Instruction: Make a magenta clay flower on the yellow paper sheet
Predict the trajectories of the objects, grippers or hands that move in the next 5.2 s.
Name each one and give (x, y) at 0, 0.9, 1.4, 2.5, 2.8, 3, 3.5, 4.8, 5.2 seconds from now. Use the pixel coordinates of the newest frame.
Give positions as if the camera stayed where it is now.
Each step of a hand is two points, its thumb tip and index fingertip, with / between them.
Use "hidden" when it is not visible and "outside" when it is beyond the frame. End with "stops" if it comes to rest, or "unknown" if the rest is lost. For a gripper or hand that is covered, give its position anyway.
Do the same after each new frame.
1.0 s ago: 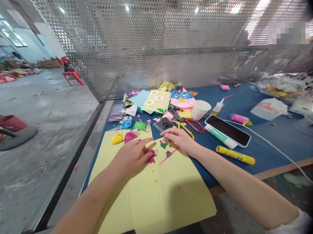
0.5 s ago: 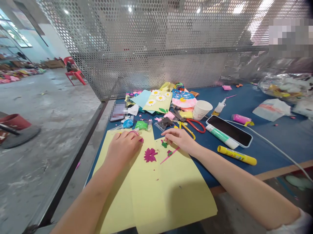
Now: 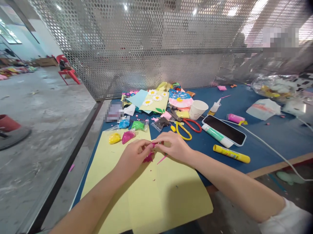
tiny magenta clay petal: hidden (161, 138) (156, 141) (154, 140) (155, 143) (154, 147) (150, 151) (151, 154) (151, 154)
left hand: (155, 145)/(155, 151) (137, 138)/(142, 135) (150, 145)/(153, 139) (153, 142)/(155, 142) (154, 143)/(156, 142) (149, 135)/(160, 136) (128, 130)/(146, 123) (140, 153)/(150, 159) (141, 153)/(150, 159)
right hand: (155, 145)/(152, 145) (161, 137)/(163, 136) (156, 144)/(157, 145) (155, 141)/(149, 132) (157, 142)/(148, 141) (154, 147)/(151, 146) (152, 148)/(151, 152) (155, 154)/(152, 158) (155, 152)/(155, 159)

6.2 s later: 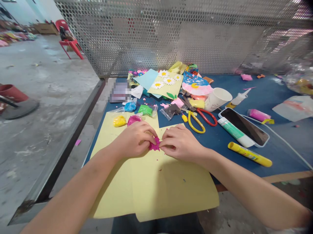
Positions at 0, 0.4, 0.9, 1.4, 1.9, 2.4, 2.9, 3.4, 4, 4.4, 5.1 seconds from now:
left hand: (146, 140)/(156, 147) (147, 141)/(158, 148) (148, 142)/(158, 148) (147, 141)/(158, 148) (146, 140)/(157, 146) (145, 135)/(154, 141) (146, 138)/(157, 144) (148, 133)/(154, 136) (139, 121)/(145, 122) (139, 122)/(133, 111) (134, 108)/(134, 107)
right hand: (164, 143)/(162, 149) (161, 143)/(161, 146) (162, 143)/(161, 146) (163, 145)/(163, 146) (162, 145)/(162, 146) (162, 142)/(163, 145) (162, 141)/(161, 143) (162, 138)/(159, 138) (161, 143)/(159, 146) (168, 130)/(164, 132) (171, 125)/(167, 129)

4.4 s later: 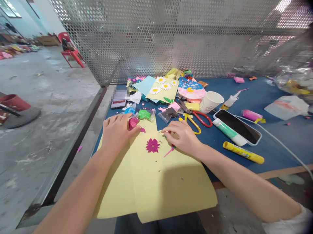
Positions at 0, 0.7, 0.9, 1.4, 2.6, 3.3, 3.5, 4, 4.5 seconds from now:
small bag of blue clay: (130, 111) (132, 111) (133, 108) (157, 129) (167, 128) (170, 131) (169, 132) (166, 132) (165, 133)
left hand: (139, 125)/(133, 116) (134, 113)/(134, 112) (137, 107)/(139, 107) (162, 128)/(158, 120) (168, 134)/(162, 132) (166, 133)/(168, 138) (165, 132)/(167, 137) (168, 138)/(166, 123) (166, 137)/(167, 120)
right hand: (166, 132)/(162, 135) (169, 128)/(165, 132) (170, 126)/(164, 127) (165, 128)/(162, 121) (167, 130)/(172, 139) (167, 133)/(173, 134) (169, 130)/(171, 128) (173, 132)/(173, 131) (167, 134)/(163, 135)

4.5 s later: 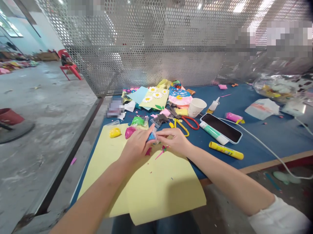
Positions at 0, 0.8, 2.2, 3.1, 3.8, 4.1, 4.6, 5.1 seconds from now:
small bag of blue clay: (152, 136) (135, 126) (134, 129) (139, 134) (136, 132) (136, 132) (136, 132) (144, 132)
small blue clay ball: hidden (166, 125) (155, 131) (153, 144) (143, 150) stops
left hand: (155, 140)/(156, 125) (138, 127)/(134, 117) (150, 134)/(153, 134) (136, 126)/(140, 134) (132, 126)/(132, 137) (132, 126)/(132, 136) (139, 132)/(138, 129) (145, 133)/(147, 132)
right hand: (156, 138)/(153, 139) (167, 124)/(168, 128) (157, 134)/(156, 132) (156, 146)/(154, 145) (149, 149)/(141, 152) (151, 151)/(146, 154) (157, 130)/(152, 132) (153, 134)/(151, 137)

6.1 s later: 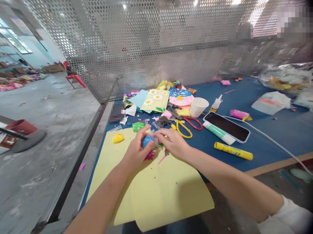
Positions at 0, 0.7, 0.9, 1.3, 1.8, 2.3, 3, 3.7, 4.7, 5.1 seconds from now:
small bag of blue clay: (148, 141) (150, 139) (148, 140) (148, 139) (134, 132) (133, 135) (135, 133) (129, 135) stops
small pinch of blue clay: hidden hidden hidden hidden (164, 126) (163, 128) (158, 130) (152, 139) (152, 142) (154, 143)
left hand: (151, 140)/(151, 127) (149, 141)/(149, 124) (149, 141)/(148, 123) (152, 140)/(146, 123) (139, 131)/(131, 121) (139, 131)/(127, 118) (138, 133)/(139, 122) (154, 142)/(153, 137) (154, 143)/(152, 134) (144, 135)/(144, 125)
right hand: (156, 136)/(152, 140) (156, 137)/(152, 138) (154, 142)/(151, 140) (156, 141)/(154, 142) (163, 124)/(160, 126) (160, 128)/(161, 130) (159, 130)/(156, 129) (155, 140)/(151, 142) (153, 143)/(150, 145) (153, 145)/(153, 144)

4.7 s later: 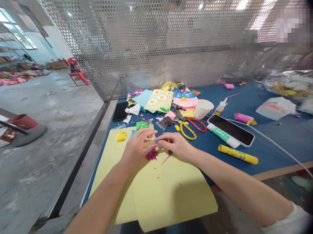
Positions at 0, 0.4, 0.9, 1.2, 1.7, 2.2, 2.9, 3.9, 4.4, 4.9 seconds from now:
thin pink sculpting tool: (167, 158) (167, 158) hidden hidden hidden hidden (170, 159) (152, 145) (148, 151) (147, 152)
small pinch of blue clay: (156, 141) (158, 143) (152, 151) (151, 155) stops
left hand: (159, 143)/(157, 133) (150, 134)/(149, 124) (139, 129)/(141, 121) (141, 129)/(142, 122) (144, 132)/(149, 130) (144, 132)/(150, 132) (145, 136)/(152, 136) (146, 141)/(151, 142) (146, 140)/(151, 142) (153, 147)/(152, 145)
right hand: (158, 143)/(154, 144) (157, 144)/(157, 144) (157, 150)/(152, 151) (155, 153)/(155, 158) (154, 156)/(155, 159) (156, 152)/(153, 155) (180, 149)/(178, 152) (152, 149)/(156, 157) (150, 149)/(155, 158) (150, 150)/(154, 160)

